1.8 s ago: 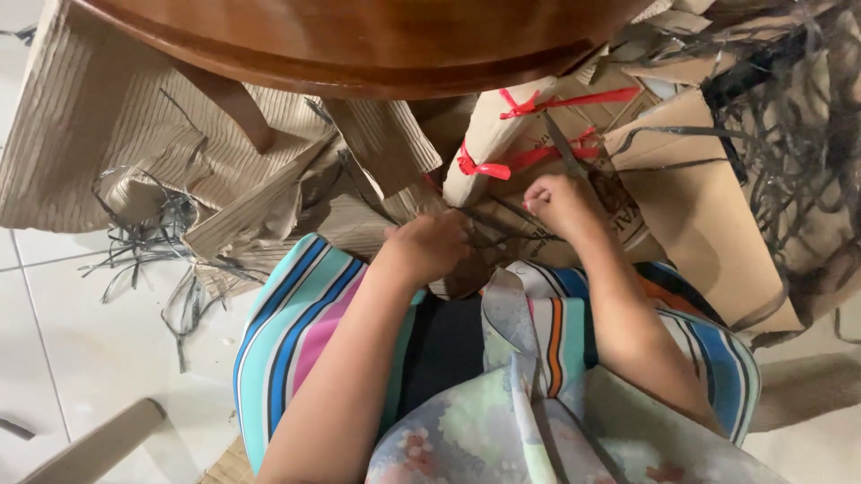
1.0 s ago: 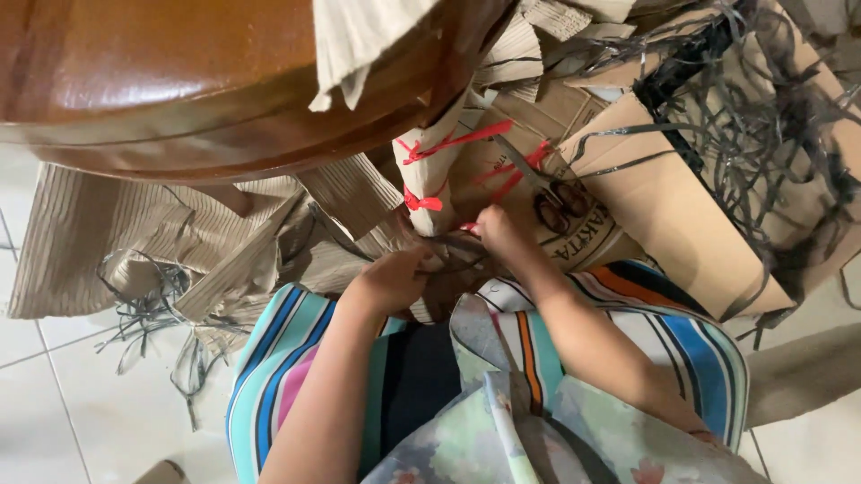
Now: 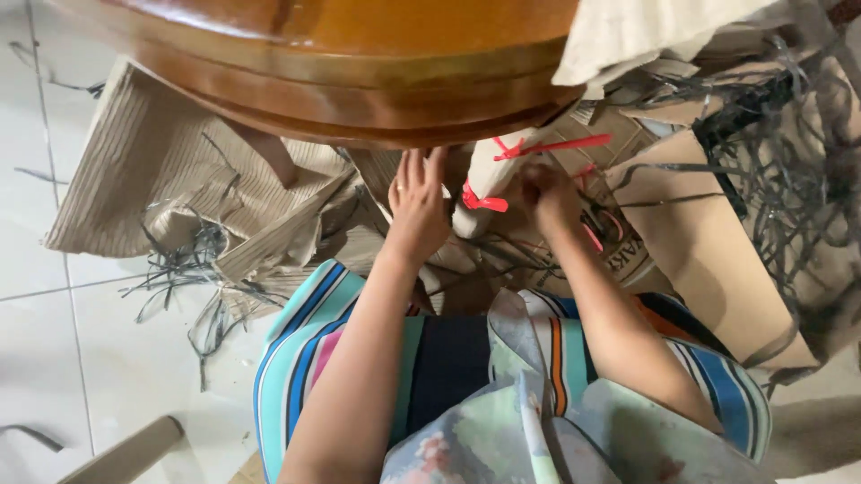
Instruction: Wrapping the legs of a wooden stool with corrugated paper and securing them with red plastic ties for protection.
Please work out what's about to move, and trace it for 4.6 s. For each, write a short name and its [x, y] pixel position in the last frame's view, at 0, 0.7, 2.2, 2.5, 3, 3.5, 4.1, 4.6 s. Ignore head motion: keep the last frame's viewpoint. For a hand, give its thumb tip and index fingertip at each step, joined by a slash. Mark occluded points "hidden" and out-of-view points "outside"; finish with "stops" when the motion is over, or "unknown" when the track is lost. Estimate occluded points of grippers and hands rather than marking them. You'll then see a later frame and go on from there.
red plastic tie: [512, 200] [451, 228] [484, 229] [474, 226] [471, 226] [471, 222] [468, 215] [484, 228]
left hand: [441, 209]/[441, 146] [438, 257]/[439, 248] [478, 239]/[474, 229] [471, 219]/[460, 213] [475, 243]/[464, 254] [446, 244]/[446, 232] [464, 221]/[465, 225] [488, 233]/[484, 229]
right hand: [529, 179]/[525, 188] [501, 217]/[505, 227] [495, 242]/[492, 240] [491, 242]/[480, 250] [479, 239]/[473, 234] [498, 223]/[493, 218] [507, 224]/[504, 217] [483, 259]/[481, 254]

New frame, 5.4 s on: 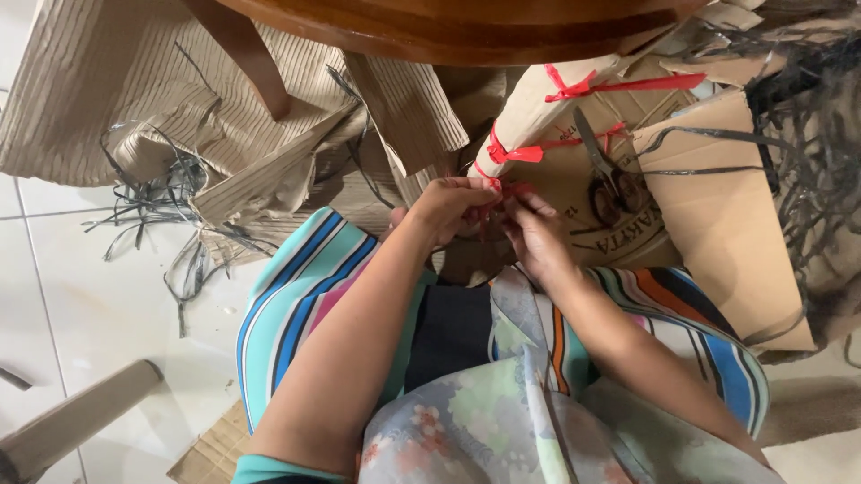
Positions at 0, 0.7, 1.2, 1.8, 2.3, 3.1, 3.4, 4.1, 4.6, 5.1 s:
left hand: [499, 195]/[496, 190] [494, 200]/[489, 191] [486, 196]/[487, 186] [487, 193]/[488, 190] [488, 191]/[484, 186] [493, 197]/[487, 192] [490, 199]/[484, 195] [484, 189]/[484, 190] [474, 188]/[476, 191] [471, 181]/[475, 180]
right hand: [503, 198]/[506, 196] [488, 188]/[499, 179] [497, 184]/[512, 166] [500, 185]/[522, 153] [498, 198]/[519, 150] [503, 191]/[502, 180] [502, 199]/[493, 185] [499, 197]/[485, 184] [499, 193]/[490, 186] [513, 183]/[506, 177]

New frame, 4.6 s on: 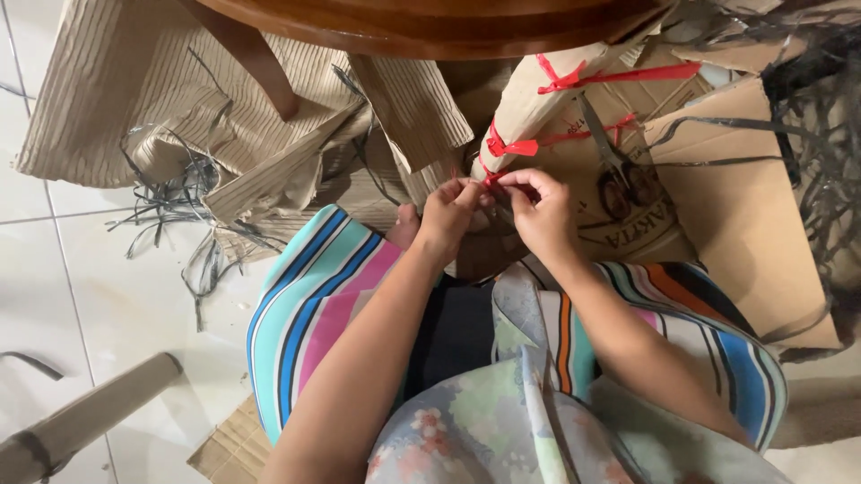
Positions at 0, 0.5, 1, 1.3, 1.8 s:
left hand: [482, 184]/[484, 187] [478, 177]/[483, 176] [451, 221]/[443, 207] [440, 231]/[439, 218] [431, 228]/[420, 213]
right hand: [507, 188]/[497, 181] [521, 179]/[513, 172] [493, 213]/[503, 196] [452, 234]/[445, 213] [441, 210]/[433, 189]

